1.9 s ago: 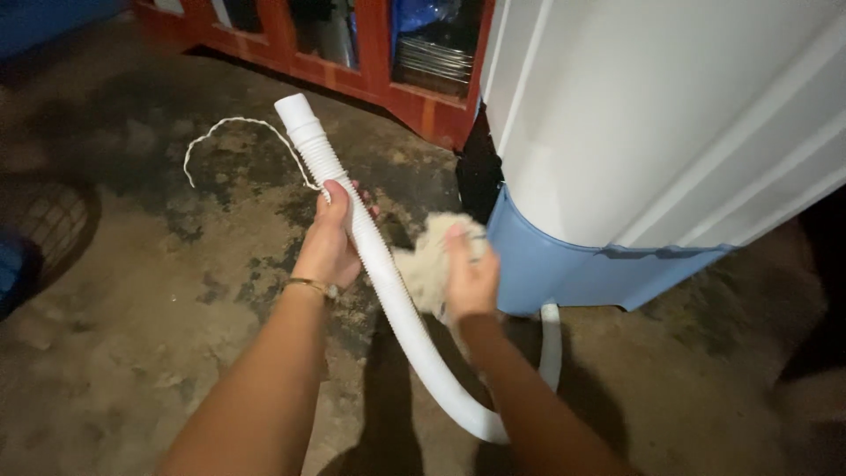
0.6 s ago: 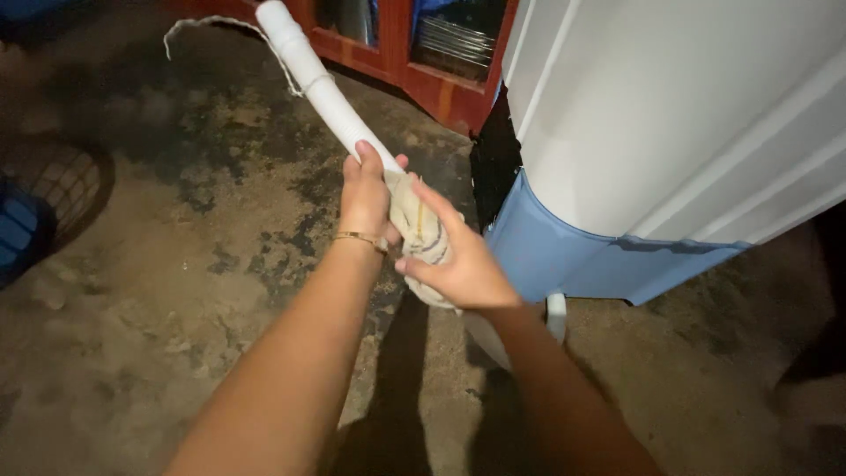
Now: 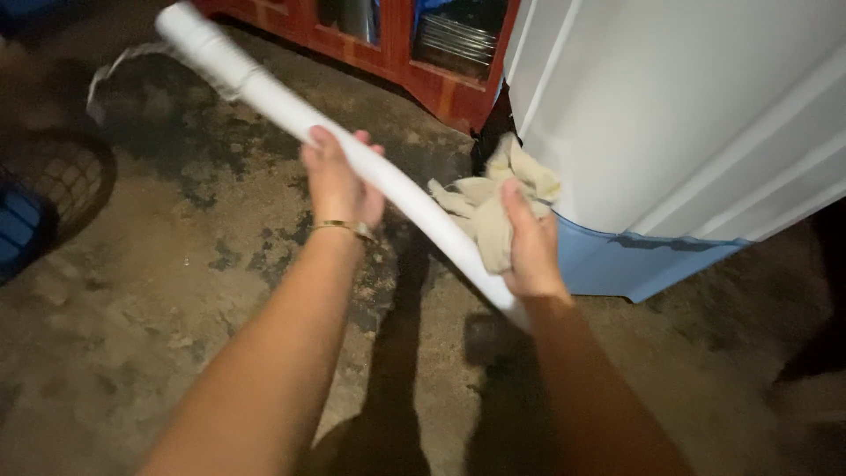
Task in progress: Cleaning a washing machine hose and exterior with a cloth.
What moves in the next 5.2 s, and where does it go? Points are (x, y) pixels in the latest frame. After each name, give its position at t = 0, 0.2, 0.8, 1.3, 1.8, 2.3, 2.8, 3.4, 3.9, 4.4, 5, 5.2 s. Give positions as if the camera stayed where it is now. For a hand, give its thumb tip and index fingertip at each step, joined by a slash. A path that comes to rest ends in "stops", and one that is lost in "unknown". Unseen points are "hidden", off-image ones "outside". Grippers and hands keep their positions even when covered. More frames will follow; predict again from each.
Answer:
white corrugated drain hose: (412, 202) (405, 201) (431, 207) (409, 177) (384, 168) (373, 179) (387, 204) (358, 205) (361, 193) (363, 193) (357, 204) (358, 207)
beige cleaning cloth: (498, 201) (444, 250) (491, 232) (458, 244) (455, 259) (545, 304) (521, 312) (522, 337) (475, 267) (516, 312) (545, 277) (519, 291)
left hand: (322, 127)/(337, 123) (300, 132)/(315, 125) (435, 181)/(441, 185) (407, 165)/(415, 172) (378, 150)/(391, 156) (350, 161)/(368, 162) (433, 210)/(430, 216) (391, 213)/(380, 211) (393, 194)/(379, 195) (395, 193)/(379, 194) (388, 206)/(371, 201) (389, 209)/(376, 207)
right hand: (510, 182)/(497, 184) (419, 266)/(430, 217) (497, 220)/(487, 224) (443, 263)/(459, 227) (455, 285)/(470, 251) (515, 307)/(515, 300) (544, 291)/(539, 301) (538, 317)/(529, 323) (462, 311)/(472, 277) (518, 304)/(513, 300) (557, 257)/(581, 282) (553, 256)/(574, 279)

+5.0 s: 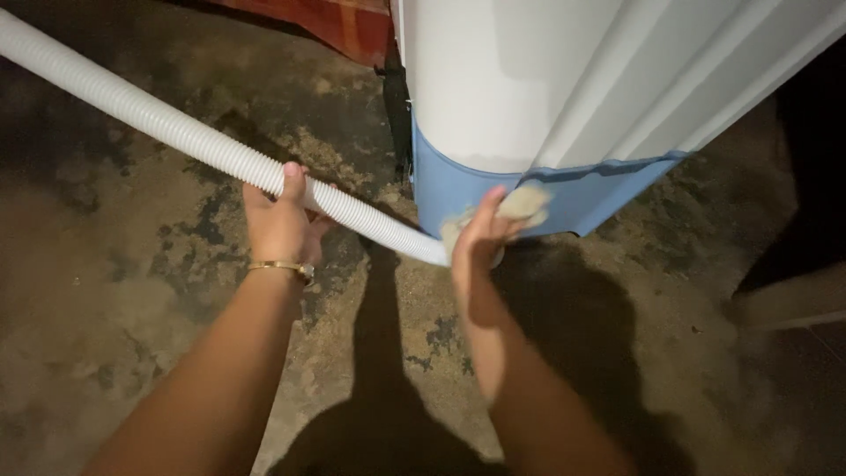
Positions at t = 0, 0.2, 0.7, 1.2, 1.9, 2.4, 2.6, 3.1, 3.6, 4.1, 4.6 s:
white corrugated drain hose: (258, 171) (259, 174) (260, 174) (266, 170) (261, 186) (256, 191) (256, 188) (252, 188) (251, 192) (259, 193) (247, 202)
beige cleaning cloth: (502, 216) (476, 236) (496, 210) (475, 239) (484, 248) (405, 237) (419, 235) (466, 241) (484, 256) (441, 265) (498, 261)
left hand: (294, 167)/(278, 164) (297, 171)/(285, 171) (297, 171)/(284, 171) (305, 172)/(291, 173) (299, 181)/(303, 187) (293, 187)/(285, 187) (295, 188)/(282, 187) (289, 185)/(281, 187) (284, 183)/(279, 187) (293, 187)/(262, 190) (282, 193)/(261, 198)
right hand: (511, 192)/(544, 214) (505, 192)/(535, 212) (522, 191)/(536, 206) (508, 233)/(511, 241) (482, 240)/(473, 249) (408, 216)/(408, 222) (426, 221)/(419, 225) (442, 224)/(465, 212) (477, 239)/(475, 241) (447, 260)/(470, 249) (508, 251)/(503, 249)

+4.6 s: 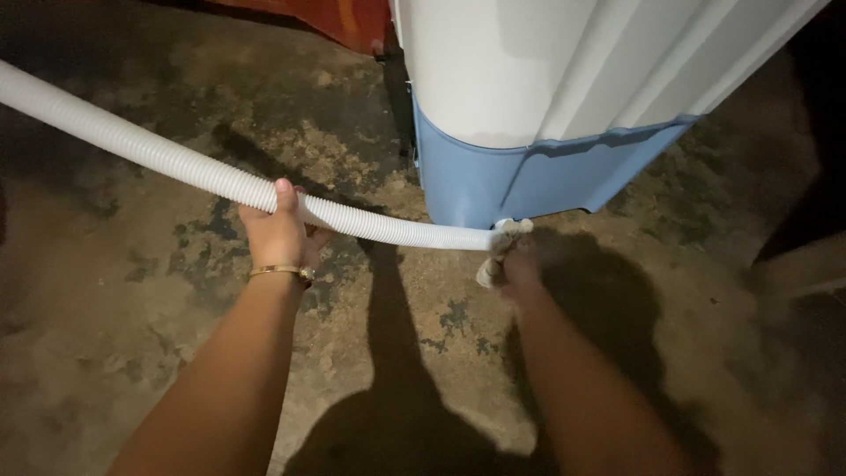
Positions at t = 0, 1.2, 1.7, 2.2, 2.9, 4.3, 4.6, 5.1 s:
white corrugated drain hose: (254, 192) (247, 200) (285, 197) (292, 199) (285, 202) (279, 199) (277, 196) (281, 190)
beige cleaning cloth: (504, 246) (445, 238) (544, 193) (434, 168) (535, 174) (465, 201) (467, 149) (407, 154)
left hand: (287, 181)/(268, 188) (281, 192)/(259, 192) (318, 202)/(295, 200) (328, 212)/(313, 210) (324, 211)/(318, 212) (313, 200)/(312, 200) (316, 201)/(311, 202) (321, 199)/(315, 198)
right hand: (513, 235)/(508, 233) (439, 246)/(455, 223) (519, 197)/(556, 195) (432, 175)/(433, 166) (501, 191)/(554, 179) (514, 200)/(515, 198) (504, 158)/(474, 155) (417, 139)/(421, 127)

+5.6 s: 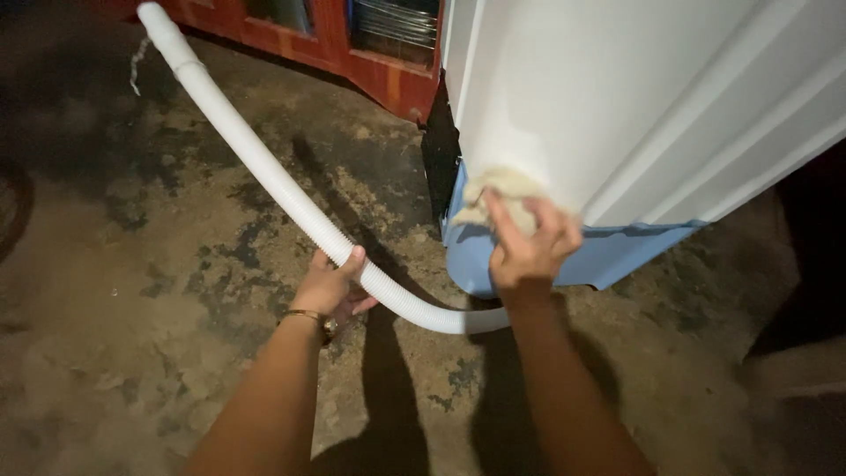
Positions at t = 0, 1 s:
beige cleaning cloth: (500, 198) (515, 243)
right hand: (517, 219)/(497, 196) (504, 268)/(538, 246)

